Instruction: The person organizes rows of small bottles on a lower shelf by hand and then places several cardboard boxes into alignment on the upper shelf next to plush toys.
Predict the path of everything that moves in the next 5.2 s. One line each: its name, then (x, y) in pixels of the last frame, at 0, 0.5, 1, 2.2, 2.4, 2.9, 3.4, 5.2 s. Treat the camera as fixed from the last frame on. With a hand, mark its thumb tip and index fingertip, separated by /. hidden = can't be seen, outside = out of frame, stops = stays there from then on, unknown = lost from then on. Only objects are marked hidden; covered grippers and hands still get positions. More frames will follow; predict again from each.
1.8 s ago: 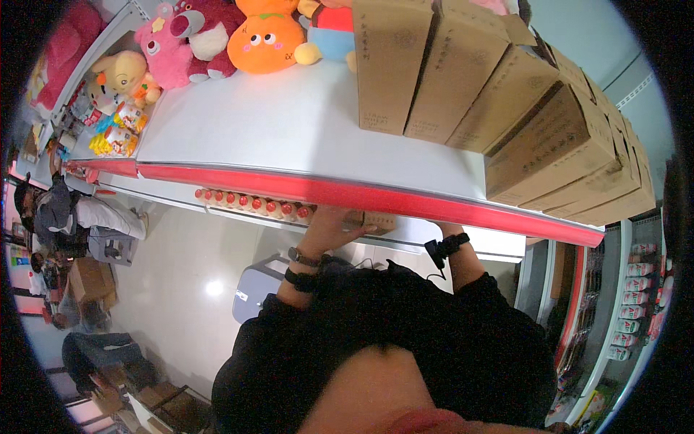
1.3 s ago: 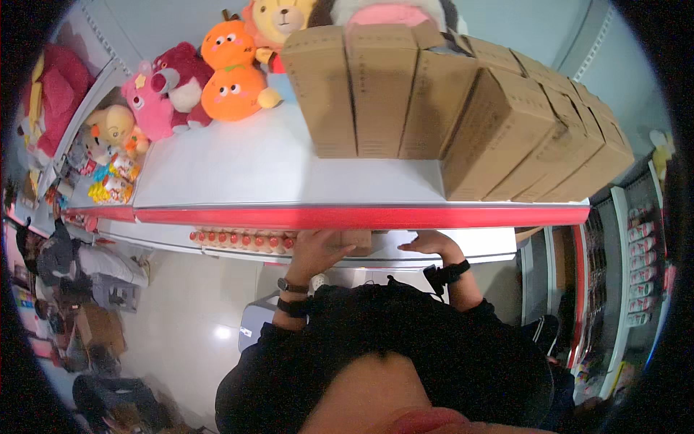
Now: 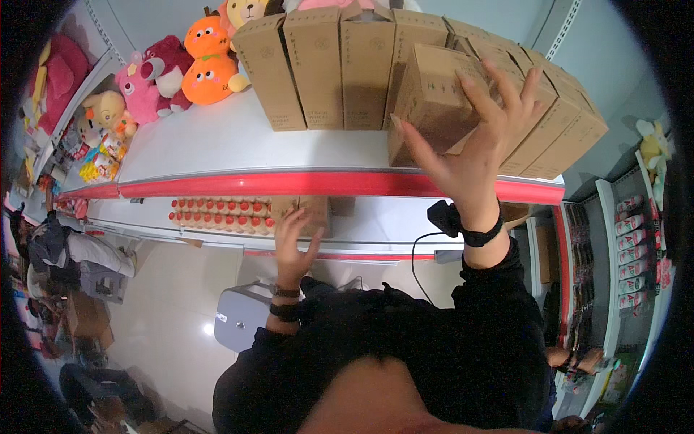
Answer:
tall brown cardboard box: (436, 103) (453, 123) (460, 151) (375, 253) (375, 234) (383, 216) (385, 222) (344, 216)
left hand: (318, 230)/(310, 215) (308, 228)/(299, 213) (300, 214)/(292, 201) (305, 222)/(306, 210) (298, 229)/(296, 218) (279, 234)/(277, 224) (308, 233)/(303, 204) (335, 225)/(324, 192)
right hand: (412, 115)/(469, 69) (416, 141)/(523, 127) (430, 144)/(545, 127) (378, 275)/(377, 224) (370, 252)/(381, 204) (368, 221)/(399, 197) (382, 238)/(382, 212) (445, 238)/(440, 221)

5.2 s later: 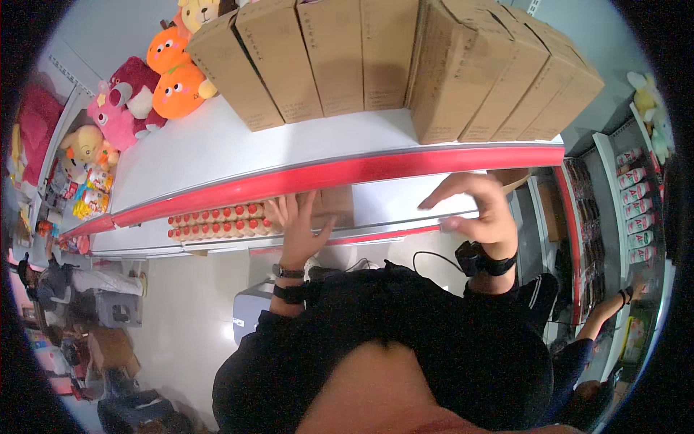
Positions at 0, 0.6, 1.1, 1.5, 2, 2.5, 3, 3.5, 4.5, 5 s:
tall brown cardboard box: (453, 81) (451, 80) (470, 94) (465, 98) (469, 98) (488, 145) (504, 169) (438, 247) (385, 191) (385, 190)
left hand: (331, 215)/(314, 184) (341, 219)/(332, 192) (336, 218)/(326, 192) (331, 216)/(320, 192) (328, 219)/(319, 195) (338, 223)/(331, 198) (346, 226)/(344, 200) (345, 215)/(343, 197) (352, 206)/(344, 193) (354, 207)/(346, 194)
right hand: (446, 218)/(438, 201) (449, 65)/(484, 20) (452, 100)/(518, 83) (450, 109)/(525, 86) (431, 105)/(544, 82) (457, 152)/(551, 131) (500, 198)/(521, 176) (443, 272)/(461, 217) (380, 190)/(401, 168) (389, 198)/(400, 161)

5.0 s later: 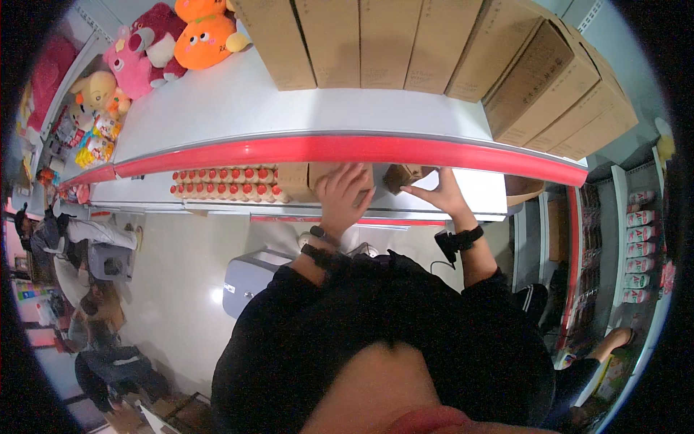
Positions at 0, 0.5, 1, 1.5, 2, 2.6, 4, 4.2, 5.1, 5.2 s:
tall brown cardboard box: (403, 176) (400, 177) (408, 180) (396, 174) (394, 172) (381, 169) (386, 172) stops
left hand: (371, 187)/(365, 173) (374, 188)/(368, 174) (372, 186)/(365, 173) (370, 187)/(365, 174) (370, 188)/(365, 173) (363, 189)/(359, 174) (368, 188)/(364, 172) (368, 187)/(364, 171) (355, 194)/(345, 165) (348, 196)/(336, 166)
right hand: (409, 185)/(426, 149) (415, 185)/(406, 153) (430, 184)/(427, 156) (393, 144)/(394, 129) (385, 156)/(383, 139) (369, 145)/(368, 134) (386, 159)/(386, 137) (386, 163)/(384, 140) (395, 192)/(413, 145) (402, 202)/(421, 154)

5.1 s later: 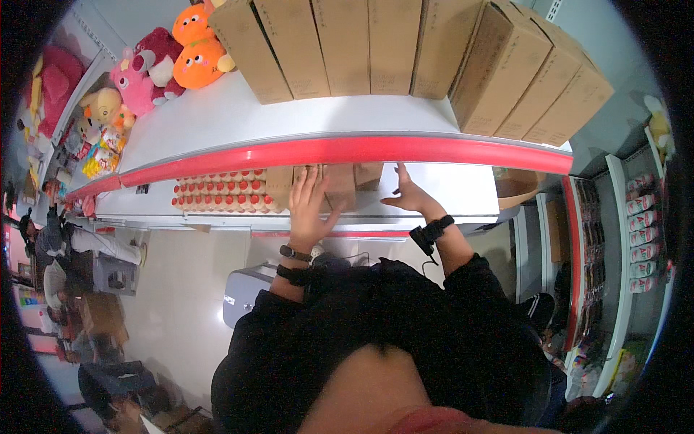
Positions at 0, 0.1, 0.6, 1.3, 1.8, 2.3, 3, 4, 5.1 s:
tall brown cardboard box: (499, 72) (499, 72) (499, 72) (499, 72) (499, 72) (504, 74) (502, 74) (518, 137) (522, 167)
left hand: (340, 200)/(329, 172) (334, 202)/(321, 173) (304, 202)/(279, 178) (274, 201)/(271, 185) (273, 200)/(272, 185) (274, 199)/(276, 183) (251, 179)/(248, 169) (265, 177)/(264, 168) (299, 187)/(303, 175)
right hand: (383, 198)/(398, 152) (390, 208)/(407, 160) (412, 233)/(417, 222) (382, 198)/(378, 175) (471, 125)/(511, 125) (477, 113)/(528, 120) (469, 97)/(521, 114) (472, 118)/(494, 113) (506, 175)/(526, 162)

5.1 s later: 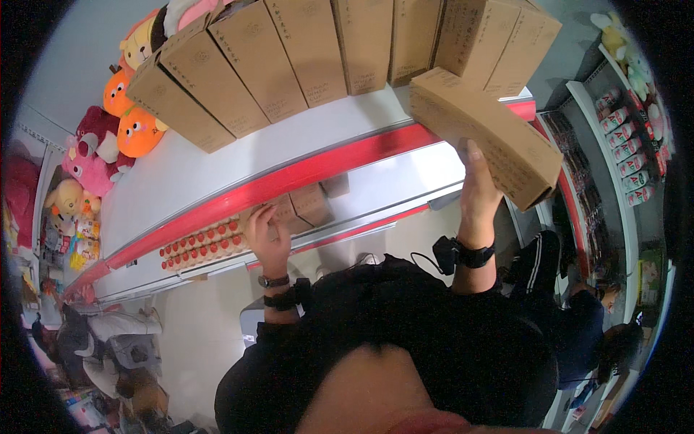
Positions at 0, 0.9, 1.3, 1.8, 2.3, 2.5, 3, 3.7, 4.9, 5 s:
tall brown cardboard box: (486, 136) (390, 202) (392, 182) (393, 184) (381, 188) (373, 190) (362, 195) (349, 193) (339, 195) (339, 195)
left hand: (273, 217)/(272, 206) (296, 213)/(294, 202) (270, 227)/(268, 215) (255, 234)/(251, 223) (272, 219)/(268, 206) (291, 216)/(288, 200) (299, 220)/(284, 202) (313, 231)/(290, 204) (300, 218)/(290, 200) (299, 217)/(290, 199)
right hand: (472, 145)/(488, 125) (391, 218)/(395, 189) (388, 192)/(408, 169) (396, 202)/(401, 180) (381, 204)/(381, 179) (378, 205)/(375, 175) (364, 212)/(361, 184) (345, 212)/(354, 179) (370, 219)/(362, 195) (373, 218)/(364, 196)

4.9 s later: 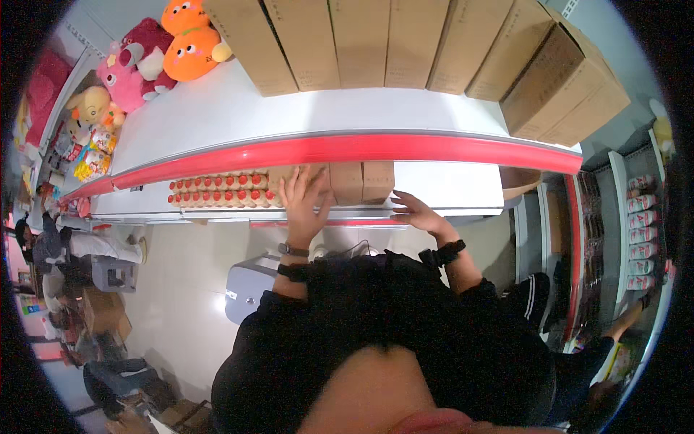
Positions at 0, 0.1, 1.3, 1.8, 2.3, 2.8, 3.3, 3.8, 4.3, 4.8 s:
tall brown cardboard box: (549, 84) (549, 84) (551, 81) (548, 79) (561, 87) (561, 164) (486, 232) (443, 180) (425, 174) (423, 177)
left hand: (329, 191)/(326, 170) (329, 190)/(326, 169) (314, 198)/(311, 181) (322, 195)/(321, 177) (326, 200)/(327, 182) (349, 187)/(352, 171) (353, 193)/(359, 170) (342, 200)/(328, 168) (313, 206)/(293, 180) (302, 209)/(293, 188)
right hand: (394, 215)/(393, 189) (398, 214)/(394, 191) (518, 93)/(570, 112) (517, 90)/(575, 105) (523, 93)/(593, 120) (545, 156)/(572, 152) (482, 258)/(493, 214) (437, 181)/(457, 169) (411, 180)/(436, 168) (414, 185)/(426, 174)

